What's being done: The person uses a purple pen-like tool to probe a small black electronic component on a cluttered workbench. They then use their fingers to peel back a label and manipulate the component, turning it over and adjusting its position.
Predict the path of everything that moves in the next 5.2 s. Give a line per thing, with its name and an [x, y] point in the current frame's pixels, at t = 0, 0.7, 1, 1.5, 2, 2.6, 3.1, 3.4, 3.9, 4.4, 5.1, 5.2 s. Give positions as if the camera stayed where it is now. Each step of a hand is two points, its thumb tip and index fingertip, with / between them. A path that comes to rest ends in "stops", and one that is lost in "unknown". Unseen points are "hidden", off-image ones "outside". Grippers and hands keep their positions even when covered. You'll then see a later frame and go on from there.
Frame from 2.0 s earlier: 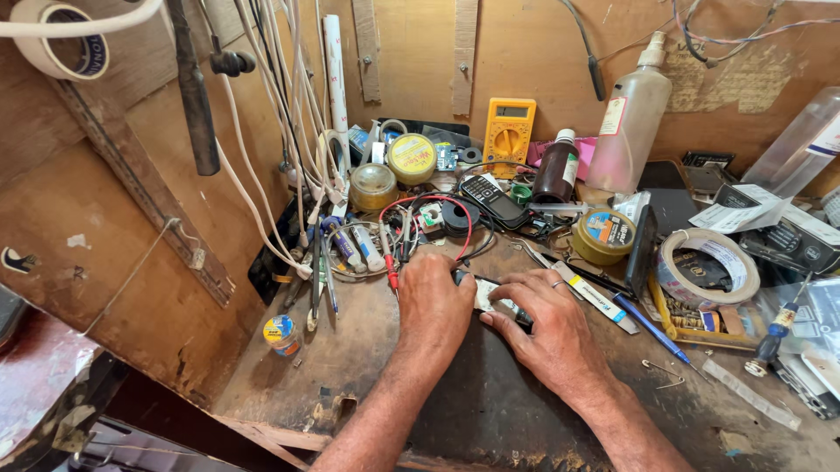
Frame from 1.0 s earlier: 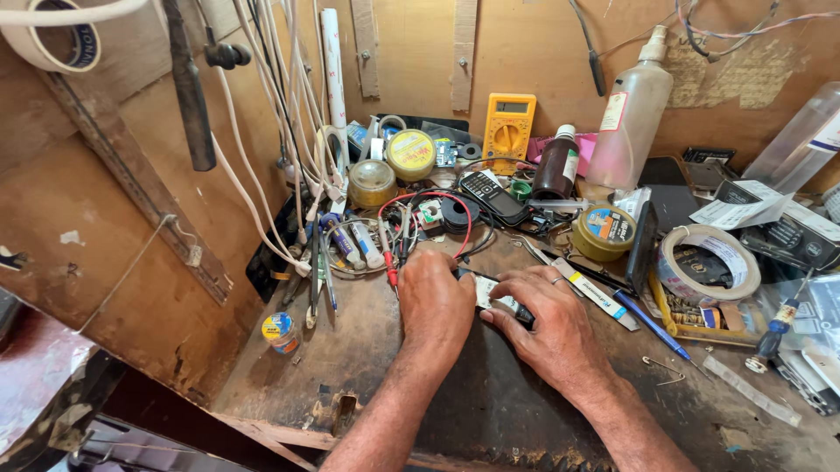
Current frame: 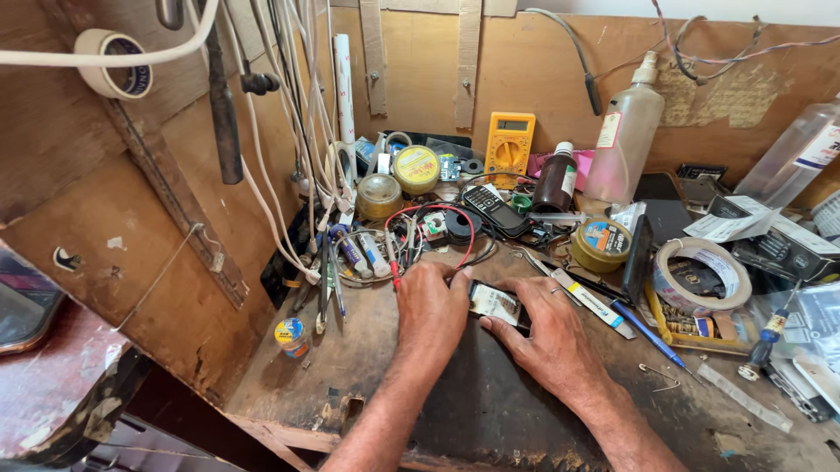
small black phone with white label: [495, 303] [496, 305] [505, 291] [493, 286] [497, 311] [501, 316] [503, 318] [502, 320] [502, 330] stops
left hand: [468, 269]/[453, 273] [434, 273]/[428, 270] [462, 292]/[451, 285] [478, 285]/[487, 279] [486, 291]/[490, 280] [493, 303]/[494, 289] [496, 303]/[495, 288] [496, 306]/[497, 292] [480, 275]/[483, 280] [480, 279]/[482, 282] [486, 290]/[484, 283] [481, 287]/[479, 281]
right hand: [486, 324]/[502, 286] [490, 325]/[516, 289] [492, 302]/[529, 275] [484, 304]/[521, 271] [507, 260]/[503, 239] [494, 287]/[488, 262] [497, 288]/[492, 263] [495, 291]/[487, 269] [493, 301]/[483, 277] [515, 275]/[513, 287] [510, 277]/[509, 296] [522, 282]/[510, 291]

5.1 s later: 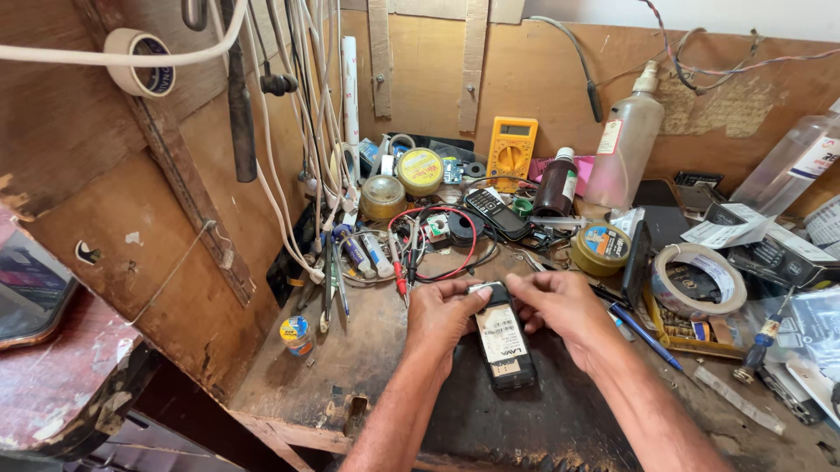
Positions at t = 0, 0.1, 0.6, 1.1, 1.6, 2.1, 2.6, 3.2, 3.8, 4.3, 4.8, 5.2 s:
left hand: [486, 292]/[484, 285] [481, 289]/[479, 283] [490, 295]/[477, 270] [485, 297]/[475, 273] [487, 295]/[483, 272] [486, 295]/[486, 273] [488, 298]/[474, 268] [458, 288]/[470, 280] [465, 290]/[472, 284] [468, 292]/[472, 285] [474, 295]/[477, 289] [483, 302]/[485, 303]
right hand: [510, 280]/[508, 298] [522, 285]/[510, 293] [505, 309]/[506, 305] [506, 309]/[505, 302] [505, 308]/[506, 303] [503, 312]/[503, 304] [503, 312]/[503, 304] [503, 311]/[504, 303] [504, 312]/[504, 304] [505, 300]/[501, 303] [488, 291]/[495, 298] [499, 293]/[498, 303]

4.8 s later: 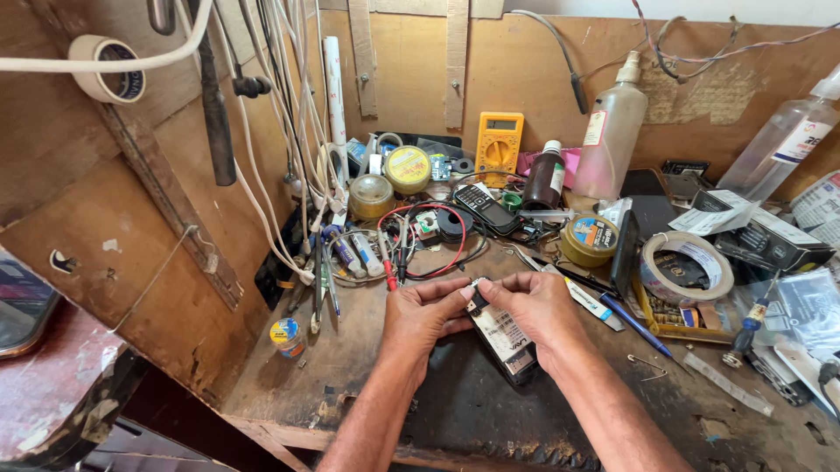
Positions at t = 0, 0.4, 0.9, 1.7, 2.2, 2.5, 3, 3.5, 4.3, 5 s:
small black phone with white label: [503, 333] [507, 333] [496, 310] [487, 300] [492, 300] [491, 300] [490, 302] [503, 320] [511, 329] [512, 329]
left hand: [467, 291]/[470, 284] [476, 297]/[479, 298] [467, 294]/[468, 296] [452, 274]/[476, 288] [456, 289]/[479, 284] [457, 289]/[481, 283] [477, 292]/[476, 291] [476, 293]/[474, 287] [481, 301]/[475, 295] [477, 298]/[474, 301]
right hand: [481, 286]/[489, 293] [493, 288]/[492, 298] [478, 333]/[501, 294] [468, 313]/[481, 276] [470, 308]/[484, 279] [468, 309]/[484, 278] [472, 317]/[483, 280] [506, 278]/[497, 289] [478, 280]/[488, 289] [477, 288]/[485, 293]

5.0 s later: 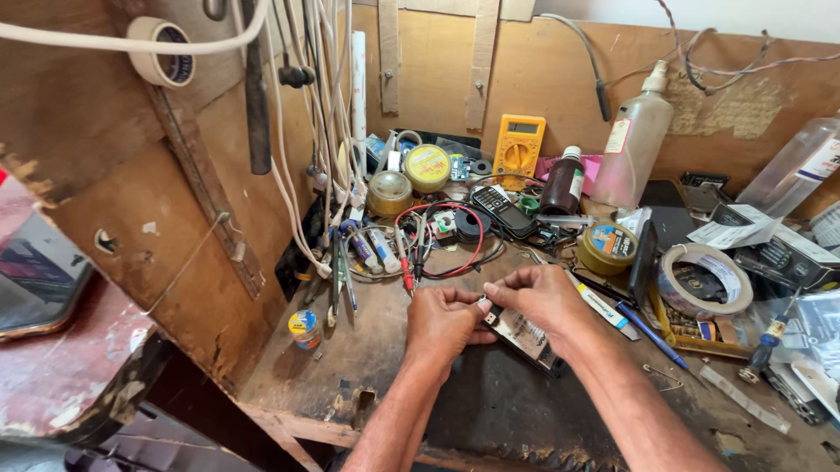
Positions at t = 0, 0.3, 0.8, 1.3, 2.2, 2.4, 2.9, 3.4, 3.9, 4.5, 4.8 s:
small black phone with white label: [521, 333] [521, 323] [512, 333] [513, 320] [513, 290] [513, 290] [502, 280] [499, 293] [504, 295] [509, 294] [510, 291]
left hand: [487, 300]/[484, 302] [481, 299]/[483, 294] [490, 299]/[487, 287] [489, 305]/[487, 289] [477, 280]/[475, 266] [479, 298]/[475, 262] [477, 294]/[470, 259] [503, 321]/[483, 274] [509, 323]/[483, 279] [516, 332]/[492, 291] [509, 320]/[498, 295]
right hand: [488, 289]/[494, 295] [519, 289]/[514, 298] [514, 302]/[509, 301] [508, 308]/[517, 298] [533, 279]/[541, 252] [537, 275]/[544, 253] [545, 275]/[546, 253] [540, 280]/[532, 261] [557, 278]/[542, 261] stops

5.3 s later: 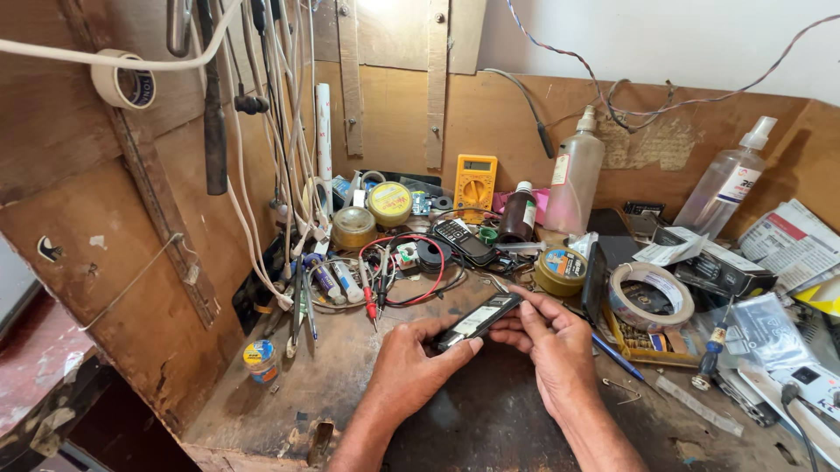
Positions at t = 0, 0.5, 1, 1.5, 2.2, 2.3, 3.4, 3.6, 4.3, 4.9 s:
small black phone with white label: [475, 323] [461, 324] [444, 330] [450, 327] [449, 318] stops
thin black tweezers: [570, 309] [559, 307] [550, 306] [541, 304] [497, 274] [494, 273] [491, 277] [497, 279] [503, 296] [503, 301]
left hand: [474, 346]/[460, 325] [483, 337]/[446, 303] [458, 341]/[430, 310] [462, 345]/[434, 309] [472, 306]/[465, 281] [479, 309]/[465, 276] [484, 315]/[464, 277] [489, 317]/[467, 277] [487, 318]/[470, 279] [484, 315]/[473, 282]
right hand: [524, 304]/[507, 289] [552, 310]/[548, 297] [537, 321]/[557, 316] [548, 306]/[557, 305] [491, 278]/[490, 280] [487, 277]/[485, 275] [486, 277]/[491, 274] [493, 280]/[500, 273] [497, 289]/[495, 292] [492, 285]/[488, 288]

